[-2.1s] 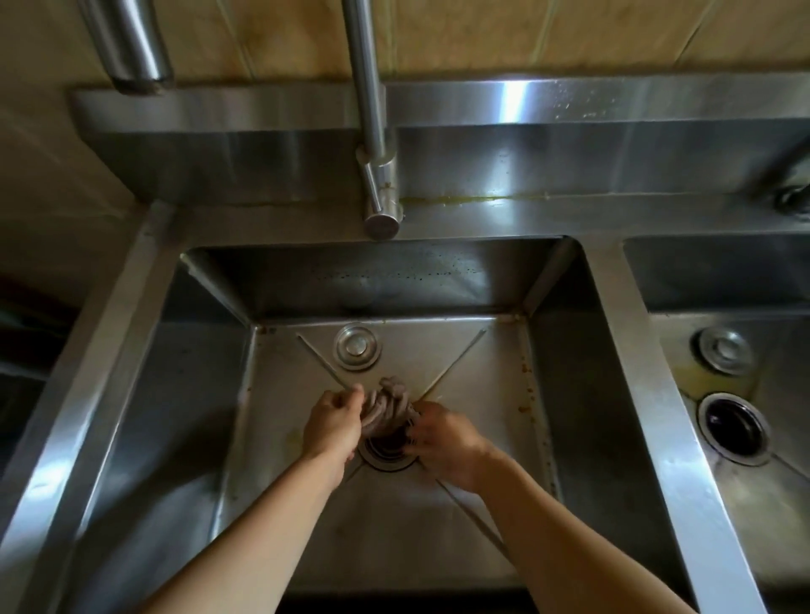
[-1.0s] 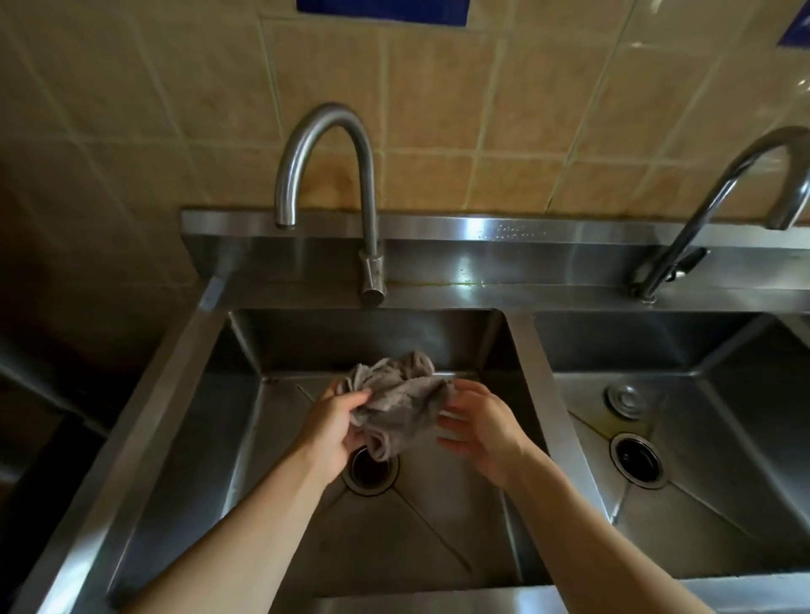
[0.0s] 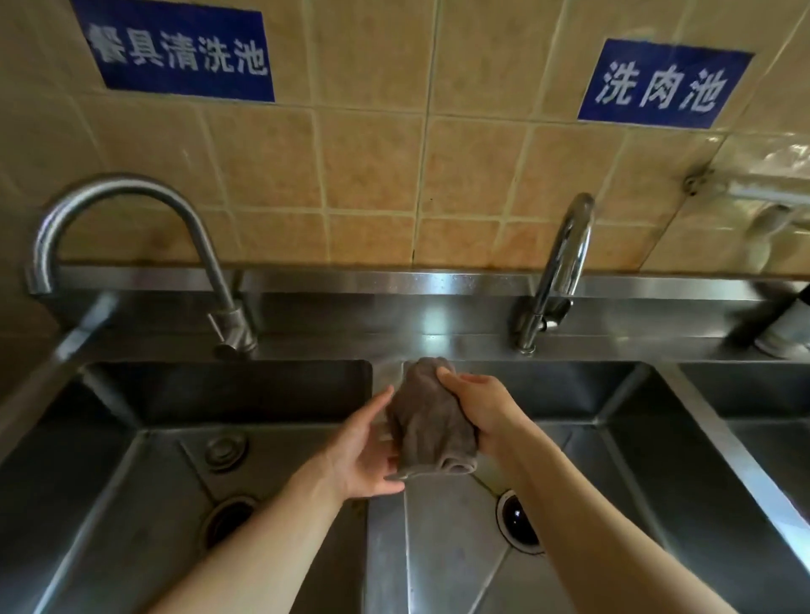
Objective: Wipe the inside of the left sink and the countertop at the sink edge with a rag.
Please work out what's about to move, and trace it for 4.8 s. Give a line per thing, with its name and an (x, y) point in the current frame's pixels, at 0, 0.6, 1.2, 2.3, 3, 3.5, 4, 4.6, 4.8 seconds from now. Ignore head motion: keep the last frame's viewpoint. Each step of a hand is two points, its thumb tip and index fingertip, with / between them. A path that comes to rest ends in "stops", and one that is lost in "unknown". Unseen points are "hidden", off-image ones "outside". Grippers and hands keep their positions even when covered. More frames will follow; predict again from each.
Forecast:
gray-brown rag: (430, 420) (424, 385) (489, 305) (422, 280) (384, 277) (318, 276) (336, 278) (336, 301) (291, 301)
left hand: (402, 390)/(425, 424) (420, 369)/(416, 364) (391, 322)/(394, 316) (338, 340)/(344, 338) (286, 362)/(289, 351) (277, 367)/(287, 337) (264, 375)/(275, 338) stops
right hand: (432, 371)/(429, 390) (464, 376)/(475, 352) (485, 314)/(495, 295) (402, 303)/(400, 274) (368, 303)/(361, 272) (305, 306)/(292, 274) (331, 314)/(307, 275) (337, 327)/(305, 305) (291, 328)/(263, 312)

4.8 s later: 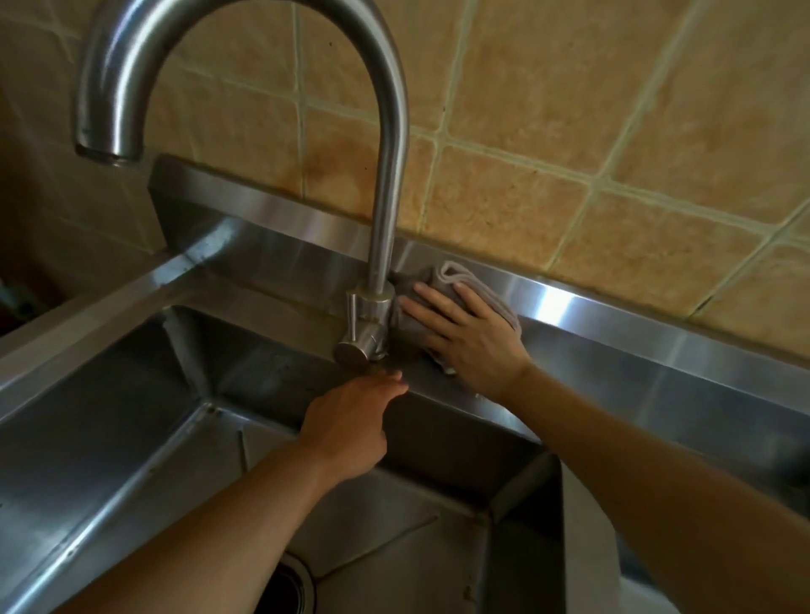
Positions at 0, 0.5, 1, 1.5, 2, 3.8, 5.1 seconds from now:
gray-brown rag: (453, 310) (460, 333) (632, 397) (585, 375) (735, 401) (644, 408) (542, 411)
left hand: (381, 418)/(414, 365) (386, 415)/(415, 362) (413, 399)/(434, 361) (468, 404)/(475, 399) (474, 404)/(471, 409) (466, 409)/(483, 390) (419, 407)/(444, 367)
right hand: (439, 349)/(407, 311) (467, 369)/(426, 339) (626, 442)/(577, 400) (583, 406)/(540, 378) (674, 434)/(661, 381) (640, 410)/(706, 397) (515, 415)/(520, 378)

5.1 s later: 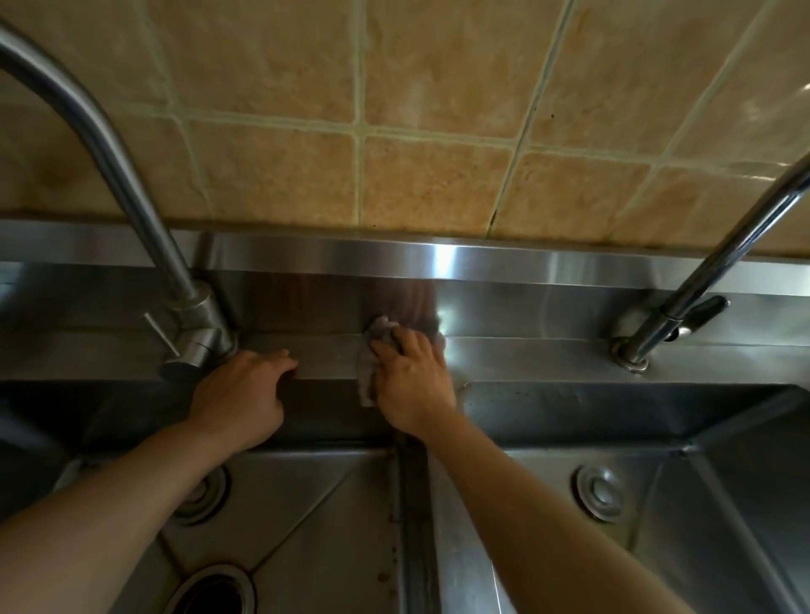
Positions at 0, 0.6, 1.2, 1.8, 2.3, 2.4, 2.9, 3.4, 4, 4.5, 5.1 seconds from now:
gray-brown rag: (395, 352) (389, 363) (351, 356) (337, 354) (570, 364) (589, 362) (506, 358) (555, 340) (574, 334) (555, 341) (502, 346)
left hand: (278, 391)/(298, 343) (242, 438)/(247, 366) (172, 443)/(197, 399) (259, 409)/(276, 358) (330, 388)/(343, 345) (333, 385)/(342, 353) (432, 383)/(432, 354) (397, 384)/(403, 350) (346, 385)/(354, 351) (310, 391)/(326, 353) (259, 412)/(267, 355)
right hand: (370, 365)/(372, 328) (348, 354)/(357, 329) (319, 388)/(332, 327) (320, 381)/(311, 330) (540, 378)/(540, 342) (564, 360)/(566, 335) (494, 370)/(477, 345) (572, 330)/(575, 325) (596, 341)/(603, 324) (528, 342)/(553, 326) (476, 340)/(494, 333)

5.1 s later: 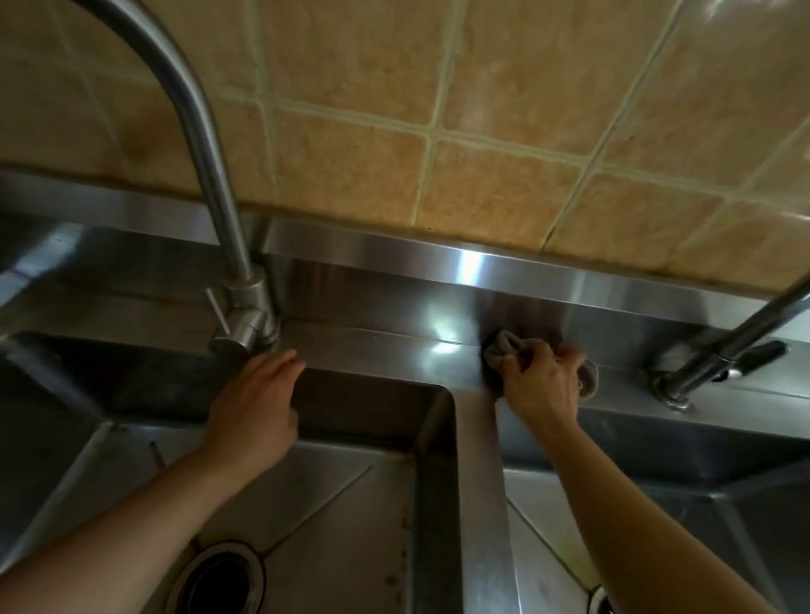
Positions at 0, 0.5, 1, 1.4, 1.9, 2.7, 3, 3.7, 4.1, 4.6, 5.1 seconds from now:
gray-brown rag: (537, 363) (323, 333) (497, 362) (485, 363) (614, 376) (734, 394) outside outside outside (729, 375) outside
left hand: (292, 398)/(306, 343) (199, 415)/(223, 371) (334, 398)/(354, 356) (395, 398)/(414, 360) (454, 389)/(452, 342) (633, 412)/(634, 369) (646, 418)/(650, 380) (652, 419)/(655, 385) (646, 423)/(652, 376) (645, 429)/(646, 381) (643, 427)/(644, 382)
right hand: (511, 353)/(529, 349) (268, 351)/(276, 311) (485, 369)/(483, 338) (442, 362)/(442, 349) (590, 393)/(598, 361) (714, 396)/(715, 363) outside (806, 403)/outside (800, 334)/outside (743, 368)/(745, 368) outside

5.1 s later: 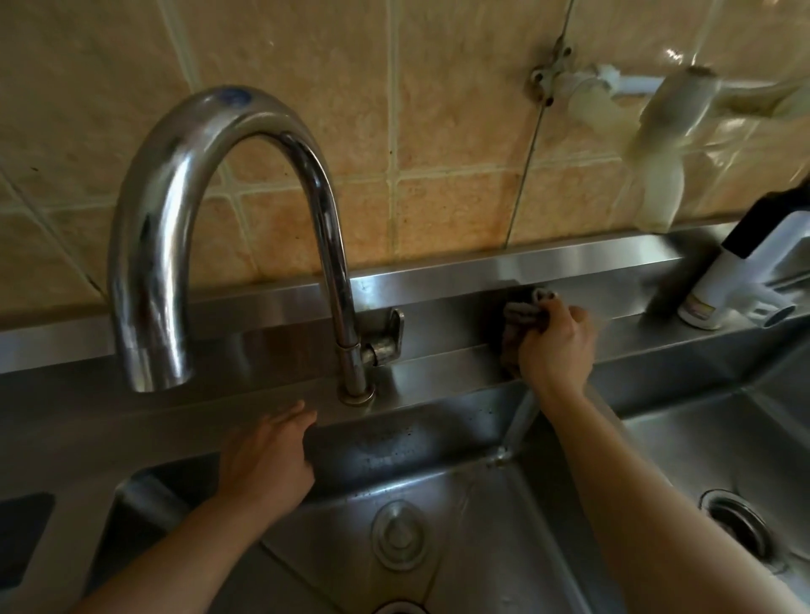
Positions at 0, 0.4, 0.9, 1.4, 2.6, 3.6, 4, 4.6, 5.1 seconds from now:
gray-brown rag: (528, 327) (564, 350) (597, 410) (439, 382) (263, 438) (175, 578) outside outside outside
left hand: (307, 446)/(318, 392) (302, 450)/(316, 392) (284, 476)/(285, 404) (165, 507)/(161, 436) (60, 572)/(77, 506) (44, 604)/(73, 547) outside outside outside
right hand: (539, 324)/(542, 299) (535, 358)/(543, 336) (574, 441)/(578, 391) (403, 432)/(401, 376) (275, 470)/(258, 431) (153, 583)/(168, 530) outside/(100, 595) outside outside

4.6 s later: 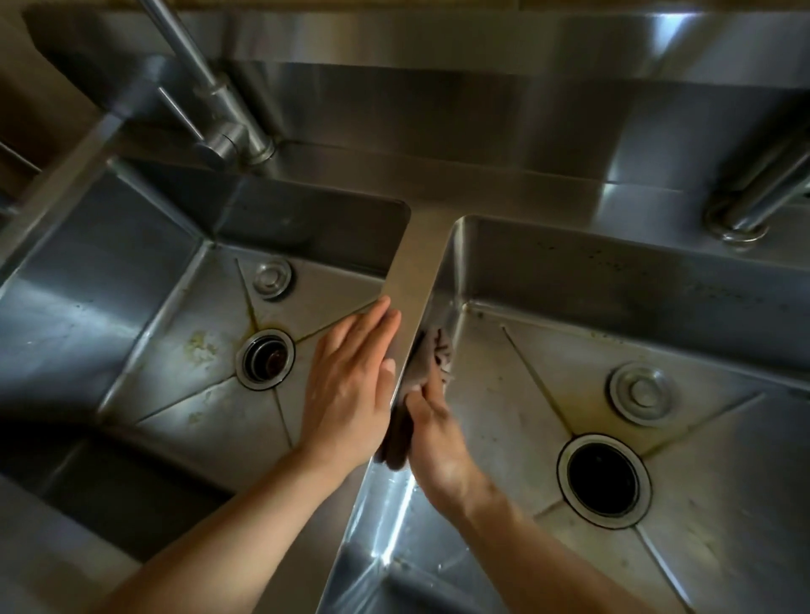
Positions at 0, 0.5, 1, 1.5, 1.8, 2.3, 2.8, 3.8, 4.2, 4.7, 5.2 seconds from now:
gray-brown rag: (418, 386) (431, 410) (395, 453) (382, 477) (400, 475) (359, 538) (391, 513) (385, 559) outside outside outside
left hand: (385, 352)/(391, 310) (365, 394)/(377, 348) (365, 399)/(381, 349) (335, 445)/(360, 389) (333, 477)/(340, 419) (332, 477)/(339, 419) (329, 482)/(335, 420) (301, 536)/(309, 465) (299, 539)/(307, 471) (316, 547)/(322, 478) (319, 552)/(319, 483)
right hand: (403, 384)/(412, 340) (415, 413)/(410, 406) (388, 447)/(371, 421) (377, 472)/(356, 437) (394, 475)/(388, 483) (365, 534)/(349, 494) (383, 497)/(373, 502) (391, 528)/(390, 565) (393, 604)/outside unknown

